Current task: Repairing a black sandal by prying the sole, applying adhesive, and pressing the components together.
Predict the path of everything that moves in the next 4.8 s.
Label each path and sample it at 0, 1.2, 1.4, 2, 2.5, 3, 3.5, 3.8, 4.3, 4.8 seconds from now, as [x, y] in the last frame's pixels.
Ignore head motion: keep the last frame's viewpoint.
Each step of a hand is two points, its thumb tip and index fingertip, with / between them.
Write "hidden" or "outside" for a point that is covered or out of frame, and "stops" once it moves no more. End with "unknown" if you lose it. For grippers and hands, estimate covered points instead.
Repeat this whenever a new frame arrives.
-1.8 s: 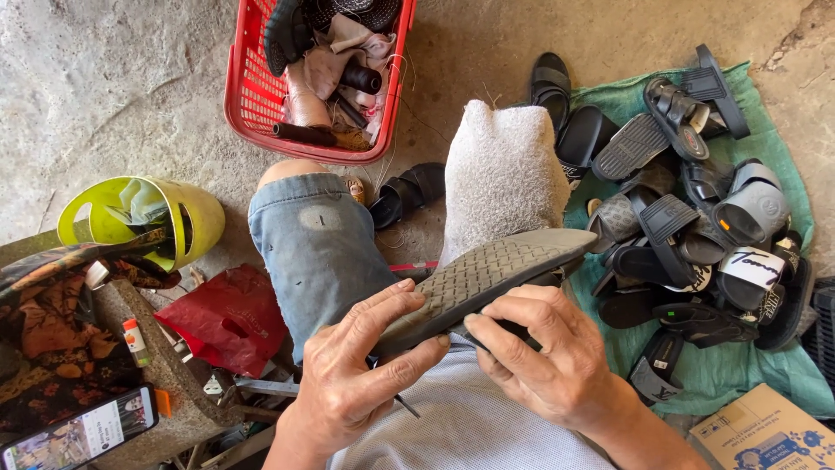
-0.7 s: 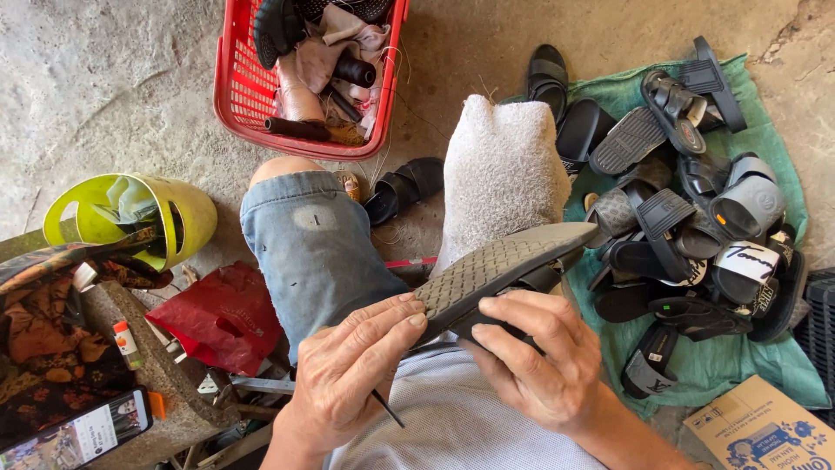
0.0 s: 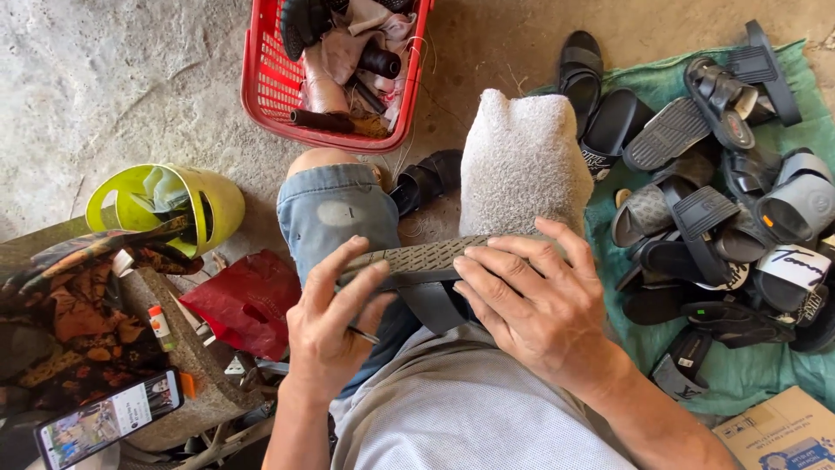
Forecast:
black two-strap sandal: [450, 265] [469, 266] [468, 266] [449, 269] [455, 268] [455, 272] [433, 270] [424, 267] [426, 264] [413, 257]
thin metal prying tool: [364, 336] [375, 331] [376, 333] [359, 379] hidden hidden hidden hidden hidden hidden
left hand: [391, 296]/[383, 267] [392, 295]/[398, 272] [391, 297]/[399, 273] [398, 338]/[391, 327] [433, 306]/[433, 344] [426, 312]/[425, 343] [385, 297]/[348, 251] [376, 288]/[360, 261] [374, 283]/[343, 245] [302, 322]/[296, 313]
right hand: [464, 281]/[458, 264] [438, 324]/[440, 299] [435, 326]/[439, 294] [464, 288]/[449, 267] [468, 289]/[451, 267] [466, 291]/[447, 272] [455, 266]/[435, 251] [452, 263]/[432, 247] [455, 254]/[432, 237] [444, 248]/[414, 229]

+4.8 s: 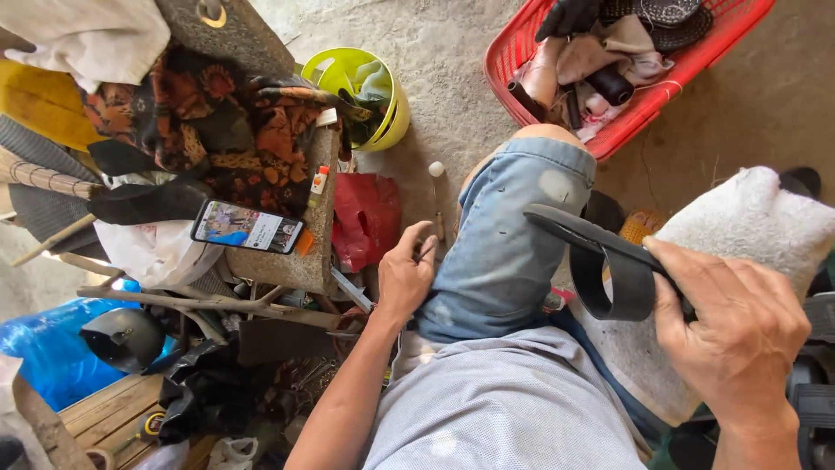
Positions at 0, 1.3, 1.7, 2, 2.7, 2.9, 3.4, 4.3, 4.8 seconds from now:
black two-strap sandal: [629, 265] [632, 300] [648, 290] [654, 280] [658, 290] [656, 289] [659, 280] [655, 276] [663, 275]
white glue bottle with nozzle: [436, 170] [430, 170] [435, 158] [432, 164] [525, 273] [542, 282] [535, 261] [586, 275] [611, 282]
thin metal prying tool: hidden hidden hidden hidden [454, 307] [470, 318] [463, 298] [501, 320] [527, 332]
left hand: [433, 243]/[432, 233] [432, 178]/[425, 164] [433, 154]/[430, 155] [437, 169]/[427, 151] [503, 294]/[510, 249] [524, 298]/[525, 249] [518, 285]/[511, 235] [558, 297]/[564, 255] [579, 297]/[588, 262]
right hand: [667, 277]/[660, 244] [659, 323]/[651, 304] [673, 317]/[668, 288] [665, 302]/[671, 271] [646, 299]/[671, 277] [646, 298]/[671, 276] [644, 298]/[659, 285] [637, 294]/[681, 274] [642, 290]/[686, 267]

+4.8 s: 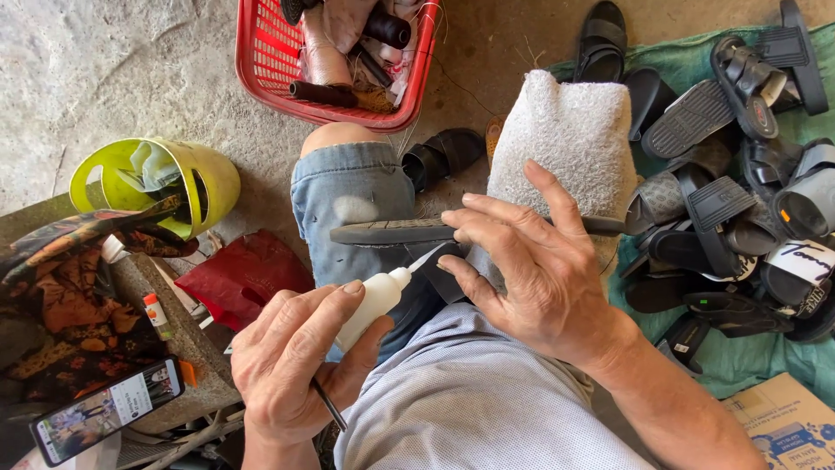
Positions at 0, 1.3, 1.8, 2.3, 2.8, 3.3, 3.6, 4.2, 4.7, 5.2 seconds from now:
white glue bottle with nozzle: [369, 304] [393, 297] [392, 298] [384, 298] [352, 305] [336, 313] [350, 310] [283, 316] [306, 306] [295, 303]
thin metal prying tool: [329, 403] [342, 406] [342, 406] [337, 405] [315, 407] [301, 415] [315, 410] [236, 404] [275, 388] [265, 393]
left hand: [384, 313]/[354, 286] [392, 309]/[365, 282] [391, 311]/[365, 284] [387, 310]/[358, 284] [358, 313]/[329, 296] [342, 318]/[309, 301] [359, 316]/[328, 297] [296, 326]/[253, 302] [332, 313]/[289, 291] [321, 310]/[280, 290]

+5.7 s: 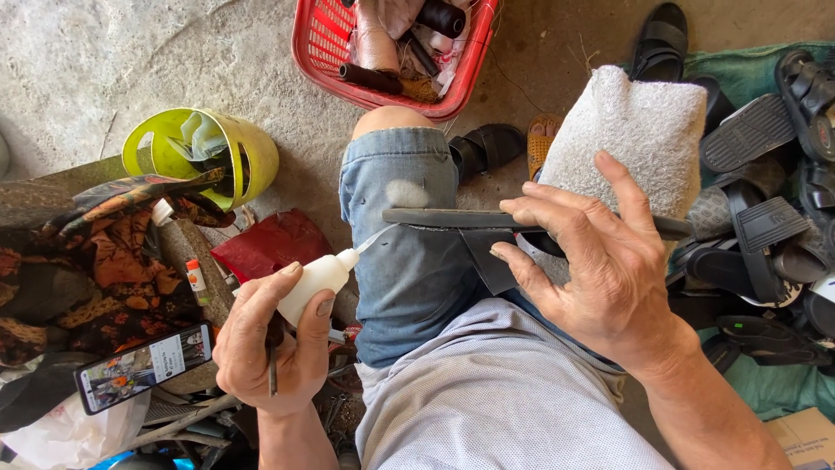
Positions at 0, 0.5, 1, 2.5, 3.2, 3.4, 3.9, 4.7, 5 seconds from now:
black two-strap sandal: [500, 227] [493, 237] [519, 250] [511, 220] [512, 222] [504, 225] [507, 230] [519, 232] [527, 230]
white glue bottle with nozzle: [314, 283] [290, 232] [318, 181] stops
thin metal prying tool: [273, 369] hidden hidden hidden hidden hidden [386, 275] [424, 293] [437, 299]
left hand: [328, 291]/[288, 271] [299, 251]/[276, 210] [323, 187]/[313, 180] [437, 257]/[428, 211] [433, 253]/[425, 218] [429, 263]/[415, 203] [420, 250]/[422, 220] [485, 299]/[486, 283] [494, 279]/[500, 298]
right hand: [502, 241]/[523, 213] [513, 245]/[527, 211] [541, 275]/[559, 229] [507, 249]/[519, 218] [460, 246]/[455, 205] [460, 238]/[452, 211] [451, 247]/[451, 212] [522, 272]/[532, 240] [528, 267]/[533, 241]

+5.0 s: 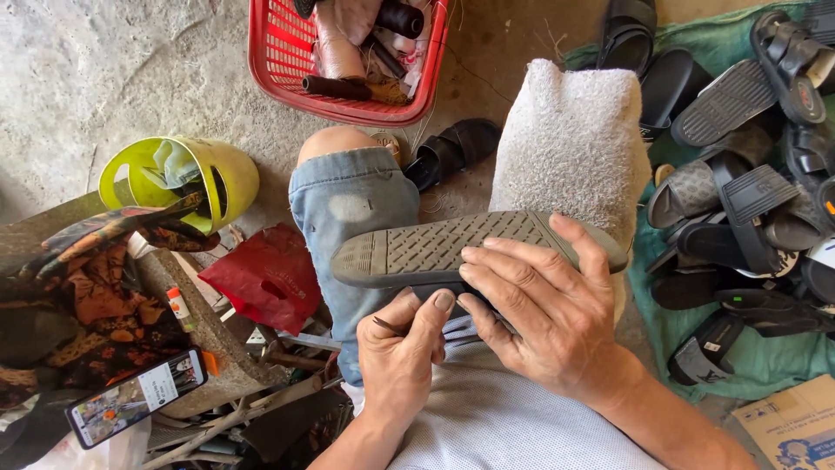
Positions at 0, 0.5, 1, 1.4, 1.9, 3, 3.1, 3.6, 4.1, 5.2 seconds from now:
black two-strap sandal: [467, 251] [468, 250] [459, 254] [458, 255] [447, 281] [442, 279] [441, 277] [500, 260] [486, 252] [504, 252]
thin metal prying tool: [386, 325] [391, 328] [396, 331] [406, 317] [424, 310] [420, 317] [419, 318] [414, 320] stops
left hand: [442, 301]/[451, 319] [438, 298]/[446, 323] [409, 296]/[394, 246] [405, 288]/[401, 258] [415, 290]/[402, 262] [410, 282]/[391, 260] [412, 285]/[395, 258] [415, 278]/[416, 246] [419, 279]/[418, 247] [421, 281]/[421, 253]
right hand: [467, 290]/[464, 265] [470, 289]/[459, 258] [489, 280]/[456, 252] [469, 257]/[453, 250] [485, 260]/[441, 244] [477, 255]/[435, 242] [481, 265]/[436, 243] [486, 339]/[510, 286] [467, 294]/[483, 241] [467, 292]/[456, 245]

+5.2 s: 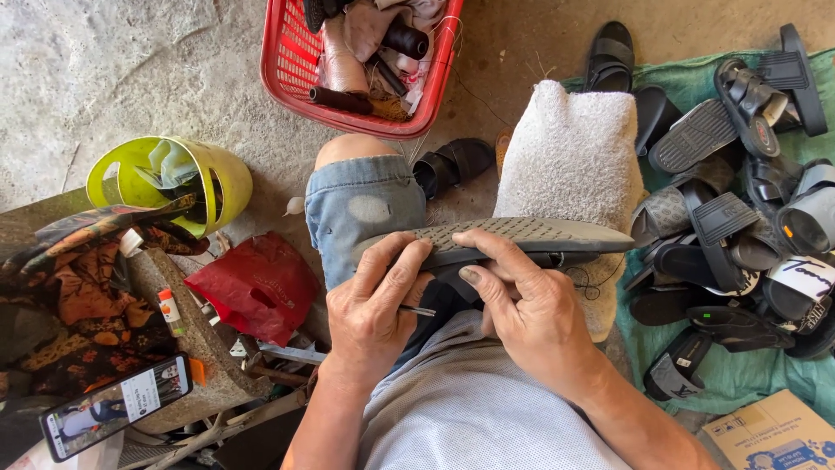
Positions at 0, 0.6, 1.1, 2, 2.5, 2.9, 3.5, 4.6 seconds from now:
black two-strap sandal: [502, 243] [478, 252] [467, 256] [473, 258] [472, 252] [477, 248] [481, 242] [510, 253]
thin metal prying tool: [417, 311] [432, 305] [438, 306] [421, 325] [419, 321] [370, 322] [366, 306] [430, 281]
left hand: [423, 271]/[426, 243] [420, 274]/[418, 242] [420, 283]/[414, 247] [429, 295]/[406, 250] [427, 284]/[403, 246] [397, 283]/[384, 237] [400, 266]/[386, 223] [428, 300]/[430, 281]
right hand: [467, 281]/[458, 236] [480, 276]/[466, 225] [473, 266]/[465, 236] [472, 277]/[462, 238] [468, 269]/[458, 238] [460, 285]/[458, 238] [461, 265]/[454, 213] [581, 311]/[594, 258]

